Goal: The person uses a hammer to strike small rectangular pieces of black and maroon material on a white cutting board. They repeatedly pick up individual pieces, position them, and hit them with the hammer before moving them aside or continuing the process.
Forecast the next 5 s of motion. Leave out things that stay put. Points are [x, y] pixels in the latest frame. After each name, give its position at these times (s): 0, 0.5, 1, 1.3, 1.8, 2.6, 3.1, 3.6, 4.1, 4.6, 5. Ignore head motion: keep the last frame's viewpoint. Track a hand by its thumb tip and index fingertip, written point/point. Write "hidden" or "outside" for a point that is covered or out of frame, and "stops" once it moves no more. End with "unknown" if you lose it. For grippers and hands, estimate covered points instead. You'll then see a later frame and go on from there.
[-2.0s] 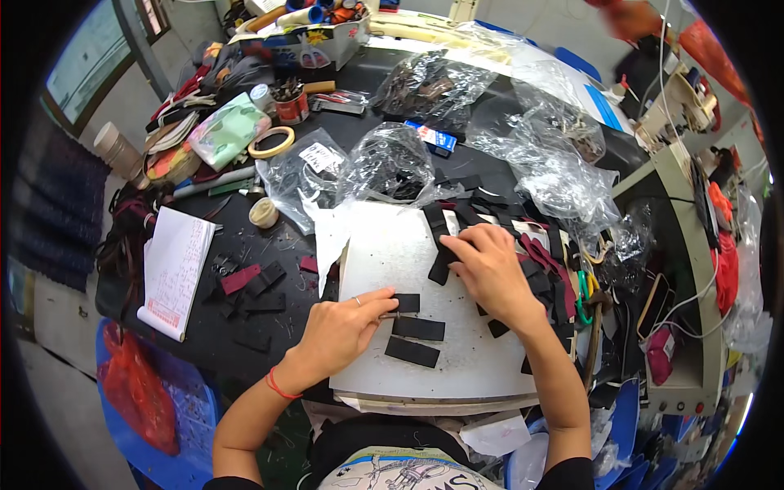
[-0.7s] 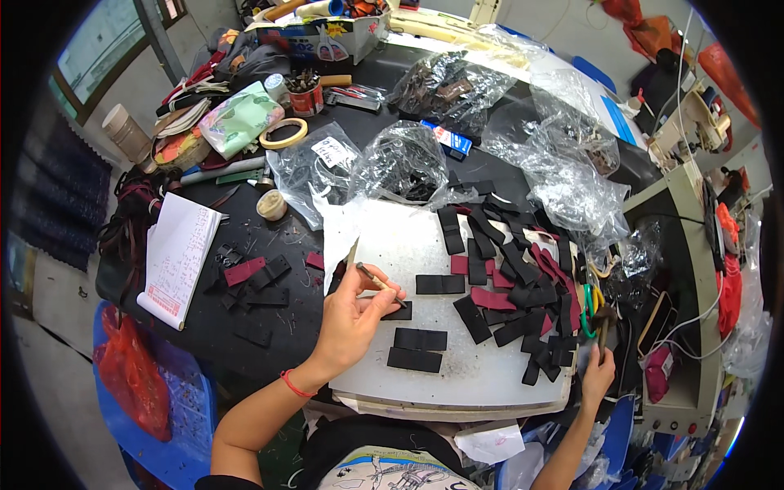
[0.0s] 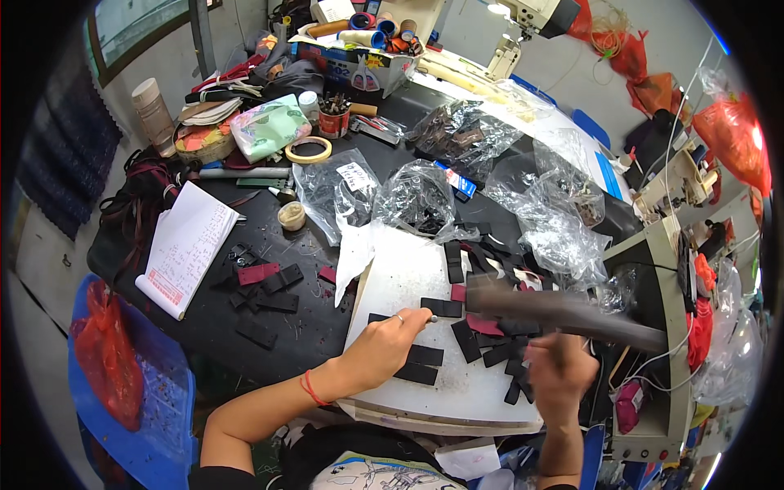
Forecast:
hammer with wooden handle: [554, 328] [498, 338] [498, 323] [440, 343] [439, 342] [466, 312] [440, 344] [525, 306] [526, 354] [522, 371] [530, 368]
thin metal hole punch: [430, 318] [404, 301] [397, 281] [350, 290] [352, 291] [390, 311] [359, 298] [390, 318] [416, 320] [434, 335] [441, 330]
left hand: [415, 329]/[417, 316] [408, 315]/[406, 311] [406, 304]/[405, 293] [358, 296]/[360, 284] [364, 305]/[366, 295] [385, 326]/[382, 315] [368, 314]/[366, 306] [381, 334]/[381, 325] [423, 334]/[428, 321] [435, 346]/[437, 337] [436, 348]/[437, 334]
right hand: [505, 353]/[526, 343] [489, 357]/[504, 352] [480, 346]/[504, 340] [438, 362]/[470, 358] [436, 362]/[468, 359] [455, 334]/[485, 333] [438, 365]/[468, 363] [494, 334]/[510, 325] [511, 373]/[525, 370] [507, 388]/[518, 380] [513, 386]/[529, 375]

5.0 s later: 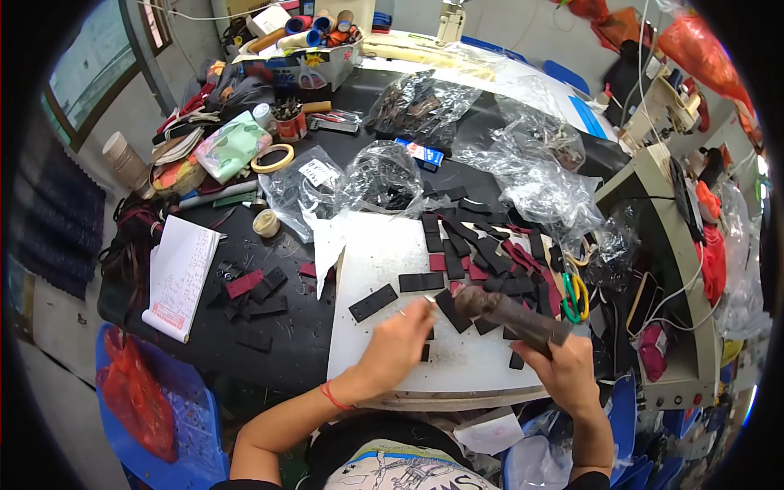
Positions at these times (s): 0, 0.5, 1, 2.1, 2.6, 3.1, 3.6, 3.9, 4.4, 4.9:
hammer with wooden handle: [524, 331] [562, 331] [479, 345] [481, 322] [471, 337] [513, 326] [510, 346] [595, 342] [481, 373] [497, 375]
thin metal hole punch: [430, 305] [438, 318] [372, 283] [395, 306] [390, 316] [396, 310] [414, 333] [436, 342] [431, 333] [420, 328]
left hand: [428, 324]/[426, 310] [430, 336]/[435, 327] [384, 294]/[381, 279] [397, 325]/[392, 311] [392, 333]/[391, 324] [406, 327]/[403, 317] [420, 342]/[421, 335] [428, 352]/[430, 340] [429, 344]/[424, 333] [425, 343]/[422, 332]
right hand: [512, 353]/[528, 338] [548, 344]/[553, 342] [474, 365]/[505, 361] [474, 346]/[503, 339] [470, 356]/[497, 349] [505, 349]/[519, 343] [504, 368]/[518, 363] [560, 370]/[565, 356] [479, 392]/[504, 388] [493, 395]/[511, 393]

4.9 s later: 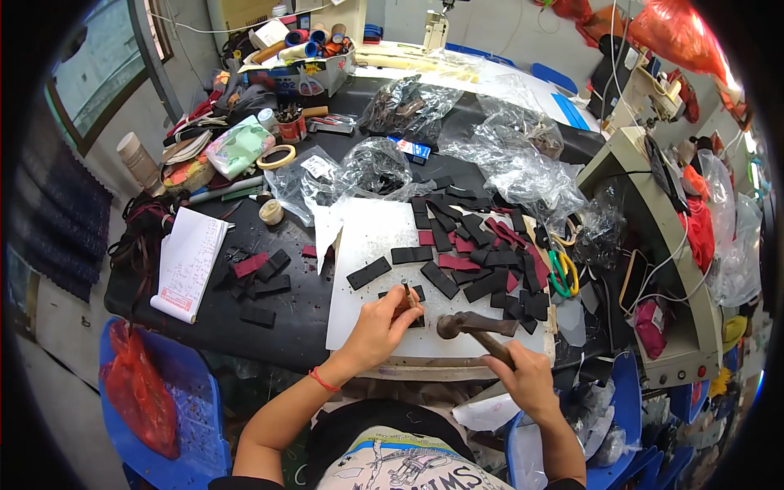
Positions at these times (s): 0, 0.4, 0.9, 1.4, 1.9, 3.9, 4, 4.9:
hammer with wooden handle: [488, 341] [580, 324] [499, 315] [447, 328] [449, 329] [517, 338] [517, 339] [541, 300]
thin metal hole punch: [410, 298] [433, 317] [389, 288] [367, 293] [371, 294] [423, 269] [432, 276] [466, 274]
left hand: [416, 311]/[413, 301] [424, 326]/[427, 312] [396, 295]/[391, 286] [374, 304]/[379, 287] [377, 306]/[380, 297] [434, 278]/[435, 268] [440, 281]/[441, 271] [463, 292]/[461, 282]
right hand: [486, 361]/[503, 359] [545, 336]/[550, 341] [493, 336]/[508, 330] [448, 348]/[477, 341] [449, 346]/[479, 341] [513, 355]/[529, 353] [514, 355]/[529, 352] [530, 321]/[546, 313]

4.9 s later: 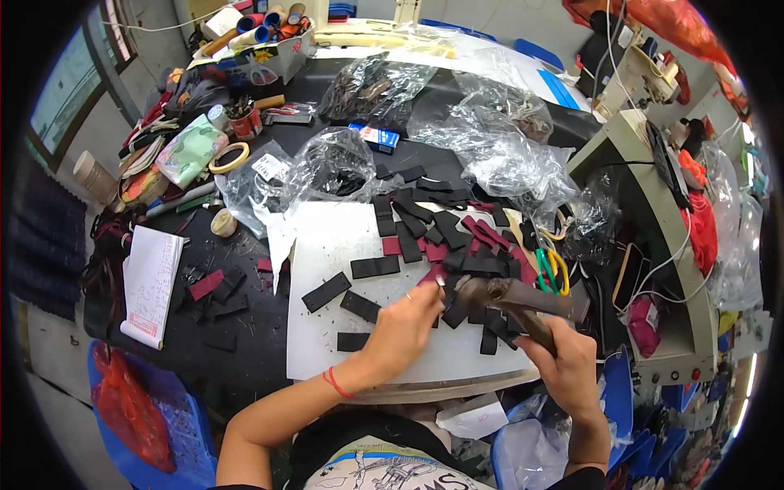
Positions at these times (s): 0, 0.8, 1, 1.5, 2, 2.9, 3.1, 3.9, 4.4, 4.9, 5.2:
hammer with wooden handle: [527, 318] [502, 328] [478, 338] [458, 336] [507, 313] [488, 321] [491, 311] [479, 314] [523, 285] [489, 293] [493, 290]
thin metal hole punch: [440, 285] [429, 268] [381, 261] [384, 283] [412, 298] [400, 297] [407, 305] [377, 256] [408, 267] [387, 259] [393, 266]
left hand: [437, 306]/[434, 294] [436, 286]/[432, 277] [397, 276]/[396, 266] [390, 294]/[393, 277] [398, 315]/[406, 298] [396, 315]/[396, 305] [399, 321]/[404, 308] [390, 266]/[389, 259] [402, 281]/[400, 271] [395, 272]/[389, 267] [401, 279]/[392, 275]
right hand: [513, 342]/[531, 333] [497, 350]/[520, 343] [475, 357]/[499, 350] [456, 355]/[486, 350] [503, 341]/[508, 327] [483, 342]/[502, 330] [483, 335]/[501, 325] [477, 335]/[492, 327] [520, 311]/[523, 307] [483, 318]/[505, 315] [489, 314]/[509, 308]

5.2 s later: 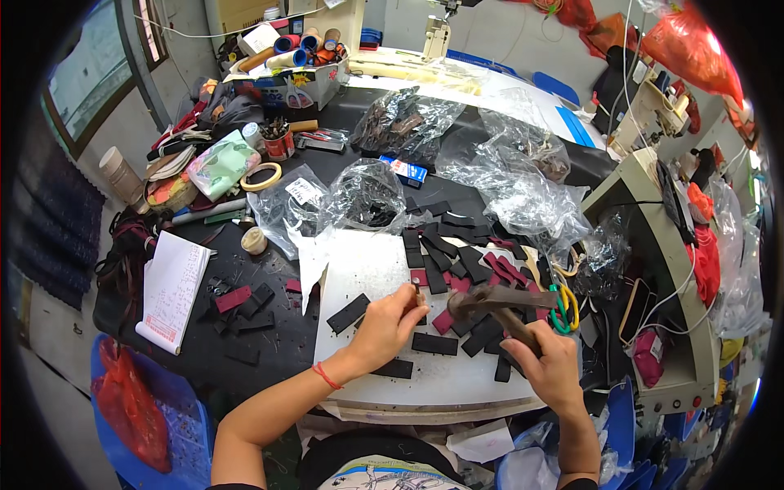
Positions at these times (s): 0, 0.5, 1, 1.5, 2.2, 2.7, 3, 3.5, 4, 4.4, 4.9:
hammer with wooden handle: [511, 322] [499, 316] [444, 326] [446, 325] [447, 324] [537, 294] [496, 295] [570, 333] [568, 344] stops
thin metal hole punch: [419, 296] [414, 280] [360, 279] [368, 282] [371, 281] [396, 313] [379, 281] [334, 308] [267, 308] [220, 306] [266, 313]
black rectangular strip: [348, 312] [348, 312] [348, 312] [348, 312] [348, 312] [348, 312] [349, 310] [350, 305] [387, 325] hidden hidden
black rectangular strip: [402, 315] [402, 315] [402, 315] [402, 315] [402, 315] [402, 315] [402, 315] [402, 315] [391, 335] hidden hidden
black rectangular strip: [435, 344] [435, 344] [435, 344] [435, 344] [435, 344] [435, 344] [435, 344] [435, 344] [402, 345] hidden hidden
left hand: [426, 309]/[417, 304] [420, 292]/[417, 282] [372, 293]/[371, 273] [378, 297]/[377, 285] [380, 297]/[375, 286] [390, 322]/[393, 306] [382, 298]/[381, 287] [351, 320]/[340, 307] [379, 334]/[380, 319] [245, 316]/[226, 298] [294, 300]/[278, 277]
right hand: [506, 344]/[524, 339] [489, 344]/[516, 340] [443, 346]/[474, 340] [445, 345]/[476, 341] [445, 346]/[476, 340] [501, 324]/[507, 318] [488, 318]/[511, 313] [563, 342]/[572, 333] [375, 374]/[396, 333] [258, 355]/[260, 297] [328, 412]/[320, 360]

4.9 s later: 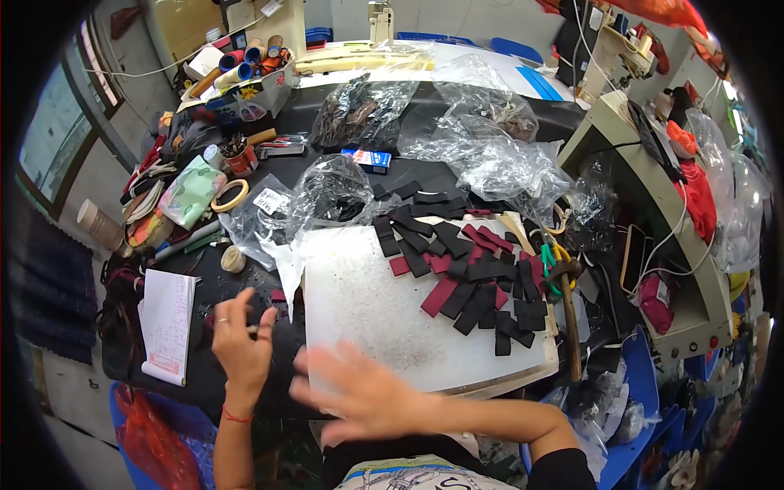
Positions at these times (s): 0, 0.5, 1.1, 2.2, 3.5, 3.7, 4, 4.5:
thin metal hole punch: [254, 330] hidden hidden [344, 312] [354, 363] [353, 368] [356, 365] [330, 318]
maroon rectangular strip: [439, 295] [439, 295] [439, 295] [439, 295] [360, 309] [346, 305] [358, 306] [366, 305]
black rectangular strip: hidden hidden hidden [377, 240] [358, 367] stops
pile of black and maroon strips: [472, 263] [465, 281] [453, 299] [456, 285] stops
left hand: [278, 312]/[258, 292] [403, 281]/[397, 261] [357, 200]/[354, 184] [326, 289]/[351, 265] [345, 340]/[344, 325] [355, 350]/[351, 335] [351, 344]/[350, 329] [338, 322]/[339, 309]
right hand: [331, 417]/[311, 367] [418, 289]/[419, 252] [382, 223]/[393, 182] [394, 254]/[392, 240] [400, 322]/[389, 300] [382, 317]/[366, 304] [389, 314]/[373, 303] [582, 305]/[587, 298]

